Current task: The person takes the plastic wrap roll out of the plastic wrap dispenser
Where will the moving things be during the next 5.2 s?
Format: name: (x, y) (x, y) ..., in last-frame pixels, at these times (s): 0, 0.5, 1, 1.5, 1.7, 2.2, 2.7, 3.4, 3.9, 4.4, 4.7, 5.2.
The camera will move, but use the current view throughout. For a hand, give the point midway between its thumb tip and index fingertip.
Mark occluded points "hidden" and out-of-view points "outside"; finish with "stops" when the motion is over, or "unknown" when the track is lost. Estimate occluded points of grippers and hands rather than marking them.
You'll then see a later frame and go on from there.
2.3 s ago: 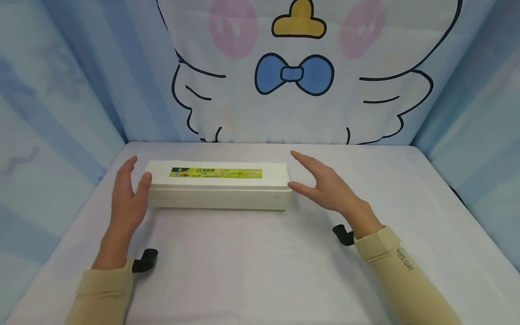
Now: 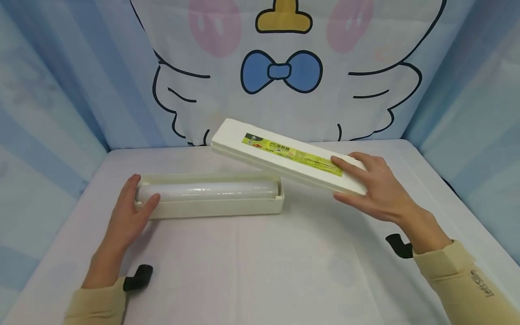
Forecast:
white dispenser lid with yellow-green label: (290, 157) (325, 162) (344, 168) (360, 178) (363, 180) (362, 184) (358, 189) (353, 188) stops
right hand: (334, 178) (364, 186) (377, 192) (386, 197) (388, 198) (386, 202) (376, 213) (366, 197) (342, 187) (311, 179) (285, 175) (261, 179)

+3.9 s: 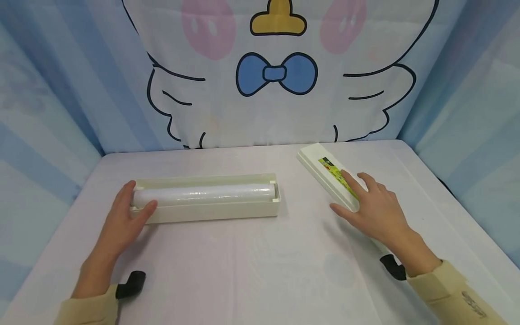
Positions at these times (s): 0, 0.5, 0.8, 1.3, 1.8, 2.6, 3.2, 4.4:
plastic wrap roll: (204, 194) (204, 194) (204, 194) (204, 194) (204, 194) (204, 192) (204, 189) (216, 185)
right hand: (338, 189) (307, 181) (281, 177) (258, 182) (252, 189) (247, 187) (242, 183) (256, 184)

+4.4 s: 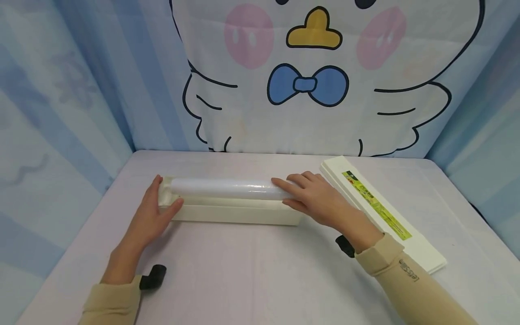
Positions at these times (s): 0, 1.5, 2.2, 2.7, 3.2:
plastic wrap roll: (241, 189) (330, 179) (352, 190) (357, 198) (343, 209)
right hand: (281, 192) (362, 197) (379, 208) (379, 215) (362, 233)

